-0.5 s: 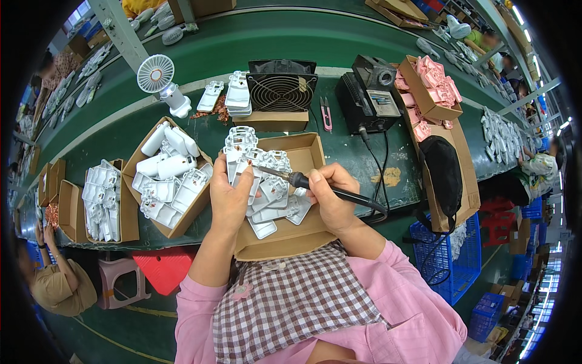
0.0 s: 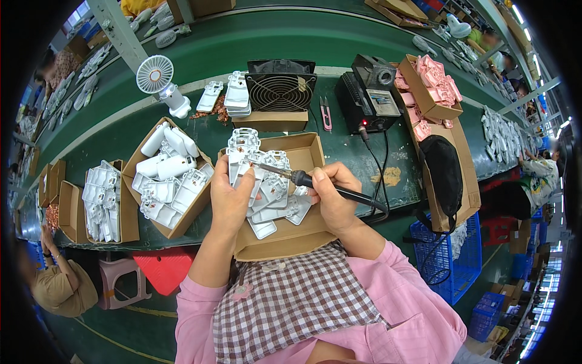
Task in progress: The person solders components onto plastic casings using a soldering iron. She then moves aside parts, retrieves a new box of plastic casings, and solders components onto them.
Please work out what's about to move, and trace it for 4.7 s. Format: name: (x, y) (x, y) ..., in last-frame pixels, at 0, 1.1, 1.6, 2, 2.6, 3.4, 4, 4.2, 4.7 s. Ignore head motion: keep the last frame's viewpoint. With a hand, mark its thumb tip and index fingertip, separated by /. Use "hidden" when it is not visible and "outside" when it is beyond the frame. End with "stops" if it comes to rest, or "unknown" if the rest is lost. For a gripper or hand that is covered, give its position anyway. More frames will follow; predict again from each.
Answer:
stack of white plastic casings: (242, 150) (243, 151) (249, 153) (250, 154) (252, 155) (254, 155) (247, 164) stops
white plastic casing: (248, 177) (258, 186) (284, 223) stops
white plastic casing: hidden hidden (251, 174) (251, 174) (253, 175) (256, 179) (264, 209) stops
left hand: (252, 169)/(244, 156) (242, 163)/(246, 151) (251, 165)/(251, 156) (252, 165)/(252, 158) (253, 167)/(253, 159) (258, 169)/(255, 162) (250, 167)/(255, 161) stops
right hand: (317, 172)/(315, 180) (333, 172)/(328, 179) (316, 171)/(316, 179) (314, 173)/(311, 178) (317, 170)/(316, 177) (323, 171)/(320, 178) (318, 171)/(317, 178) (315, 171)/(315, 180) unknown

